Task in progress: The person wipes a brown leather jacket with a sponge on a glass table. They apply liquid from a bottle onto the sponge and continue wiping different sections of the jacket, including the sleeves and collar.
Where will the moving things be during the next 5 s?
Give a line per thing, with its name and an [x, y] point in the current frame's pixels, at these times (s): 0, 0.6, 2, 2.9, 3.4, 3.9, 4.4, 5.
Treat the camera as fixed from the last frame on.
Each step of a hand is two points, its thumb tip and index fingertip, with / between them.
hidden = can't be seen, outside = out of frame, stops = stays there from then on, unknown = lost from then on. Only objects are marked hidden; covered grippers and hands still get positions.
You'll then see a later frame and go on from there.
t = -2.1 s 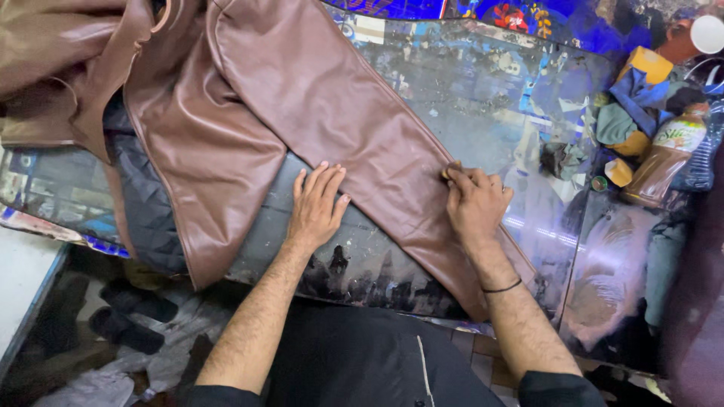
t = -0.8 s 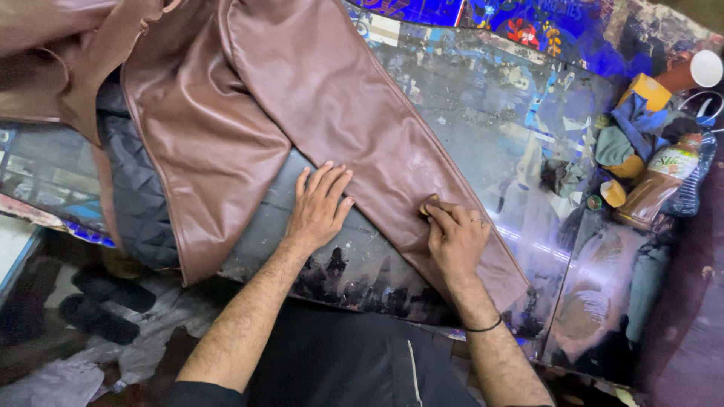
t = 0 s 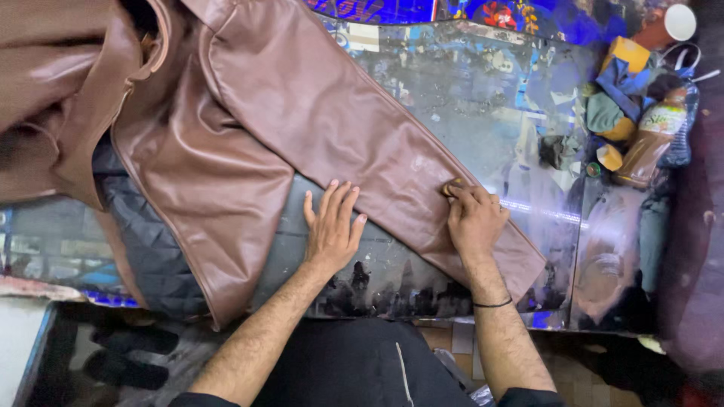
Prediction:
brown-stained sponge: [451, 189] [467, 200] [401, 194] [425, 247] [490, 248] [541, 305] [511, 303] [493, 303]
plastic bottle of brown liquid: [653, 140] [653, 140] [653, 140] [653, 140] [653, 140] [653, 140] [653, 140] [639, 188]
left hand: [361, 219]/[354, 190] [362, 162]/[359, 130] [347, 174]/[355, 141] [333, 249]/[342, 205] [352, 276]/[355, 233] [427, 286]/[436, 244] [629, 209]/[629, 168] [651, 198]/[641, 160]
right hand: [455, 200]/[454, 191] [458, 206]/[469, 194] [402, 213]/[395, 199] [430, 265]/[429, 253] [477, 259]/[480, 247] [530, 315]/[544, 311] [518, 314]/[527, 301] [502, 308]/[511, 294]

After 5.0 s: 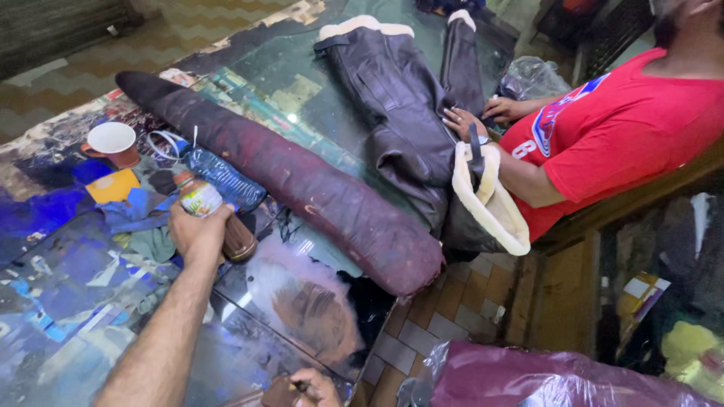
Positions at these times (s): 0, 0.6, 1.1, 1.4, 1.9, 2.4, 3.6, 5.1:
brown-stained sponge: [283, 392] [290, 367] [287, 369] [285, 370] [286, 373] [284, 379] [281, 383] [282, 385]
plastic bottle of brown liquid: [213, 215] [163, 312] [172, 316] [204, 288] [221, 268] [224, 268] [205, 276] [201, 278]
left hand: [229, 207]/[189, 199] [196, 310]/[143, 287] [201, 316]/[153, 285] [232, 283]/[196, 254] [241, 282]/[213, 241] [236, 286]/[221, 247] [227, 287]/[222, 243] [220, 270]/[224, 241]
right hand: [292, 383]/[287, 361] [302, 366]/[298, 346] [299, 369]/[294, 349] [298, 370]/[291, 353] [295, 377]/[287, 358] [296, 378]/[289, 362] [291, 385]/[284, 368] [294, 386]/[287, 366]

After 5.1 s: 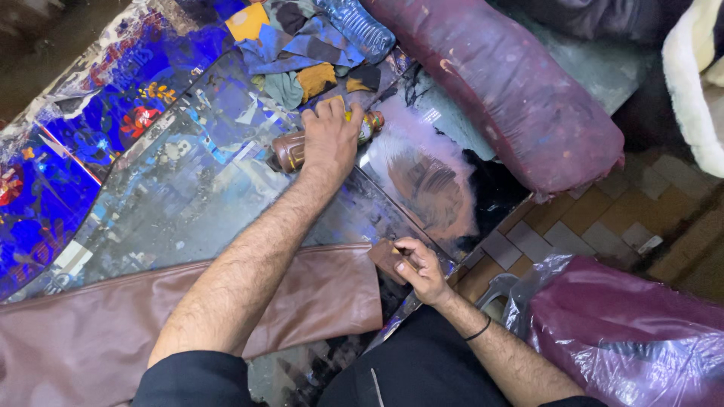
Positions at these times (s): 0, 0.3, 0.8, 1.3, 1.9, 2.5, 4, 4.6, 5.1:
brown-stained sponge: [388, 260] [389, 261] [430, 181] [417, 156] [432, 173] [410, 164] [434, 161] [416, 175] [151, 294]
plastic bottle of brown liquid: [326, 140] [327, 141] [350, 133] [345, 132] [332, 56] [340, 57] [336, 49] stops
left hand: [344, 136]/[351, 105] [344, 136]/[351, 104] [362, 155]/[355, 99] [357, 155]/[343, 100] [337, 36]/[299, 42] [340, 34]/[306, 47] [285, 350]/[264, 336] [93, 351]/[60, 335] [101, 348]/[79, 321]
right hand: [399, 264]/[395, 245] [400, 265]/[396, 245] [443, 184]/[446, 165] [429, 140]/[412, 132] [431, 176]/[437, 151] [409, 170]/[413, 146] [442, 171]/[438, 173] [419, 182]/[411, 166] [162, 306]/[148, 294]

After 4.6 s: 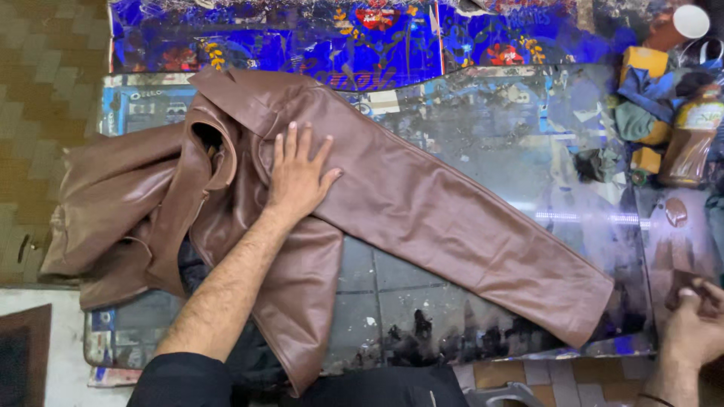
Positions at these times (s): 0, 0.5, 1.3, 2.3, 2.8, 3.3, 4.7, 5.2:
brown-stained sponge: [687, 289] [416, 177] [348, 172] [377, 185] [407, 167] [382, 143] [381, 147] [353, 130]
left hand: [338, 174]/[328, 139] [330, 174]/[329, 137] [323, 189]/[313, 134] [319, 199]/[316, 144] [317, 200]/[310, 147] [313, 197]/[302, 144] [289, 160]/[300, 131] [295, 156]/[285, 105]
right hand: [679, 295]/[692, 281] [412, 192]/[420, 176] [359, 189]/[350, 177] [395, 192]/[387, 184] [400, 182]/[388, 176] [384, 161]/[373, 152] [382, 164]/[371, 152] [364, 141]/[350, 133]

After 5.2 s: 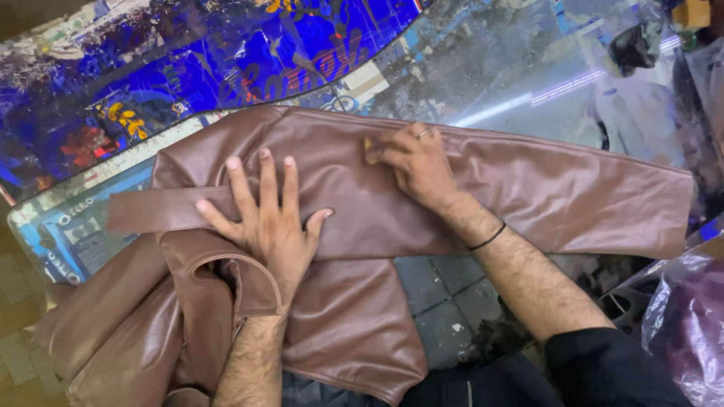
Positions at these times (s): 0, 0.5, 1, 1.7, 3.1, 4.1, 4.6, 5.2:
brown-stained sponge: [376, 150] [380, 144] [358, 140] [541, 221] outside [430, 238] [340, 231] [310, 216]
brown leather jacket: [300, 251] [300, 251] [300, 251] [300, 251] [300, 251] [244, 271] [244, 249] [230, 260]
left hand: [326, 216]/[288, 163] [338, 223]/[293, 163] [311, 183]/[298, 165] [262, 164]/[253, 154] [410, 284]/[400, 275] [174, 121]/[177, 109] [175, 132]/[159, 127] [146, 128]/[156, 119]
right hand: [394, 158]/[374, 156] [401, 149]/[380, 147] [379, 144]/[361, 137] [557, 235]/[574, 210] outside [455, 246]/[445, 210] [355, 237]/[352, 206] [320, 228]/[324, 190]

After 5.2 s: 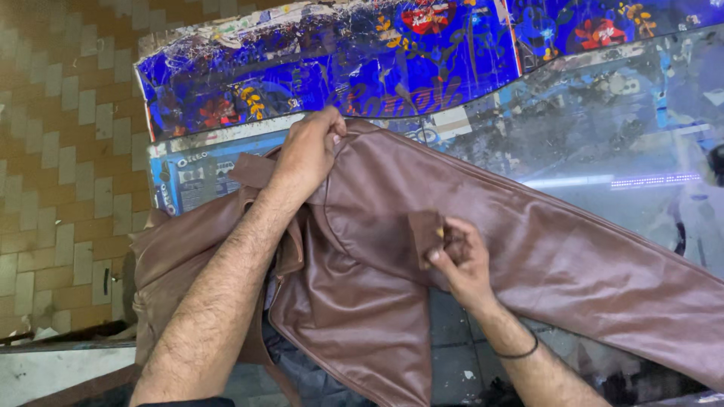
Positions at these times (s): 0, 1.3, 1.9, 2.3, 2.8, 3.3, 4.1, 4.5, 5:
brown-stained sponge: [427, 237] [364, 149] [375, 141] [402, 137] [341, 182] [332, 178] [392, 178] [356, 185] [350, 180]
left hand: [330, 137]/[339, 132] [322, 158]/[347, 132] [312, 164]/[345, 134] [325, 169]/[324, 145] [314, 188]/[303, 174] [306, 189]/[300, 181] [358, 257]/[336, 228] [330, 228]/[312, 193] [329, 243]/[299, 203]
right hand: [432, 250]/[445, 219] [371, 165]/[354, 156] [379, 161]/[364, 149] [409, 158]/[400, 137] [365, 188]/[347, 181] [358, 182]/[340, 182] [399, 196]/[393, 178] [371, 202]/[365, 187] [363, 194]/[347, 193]

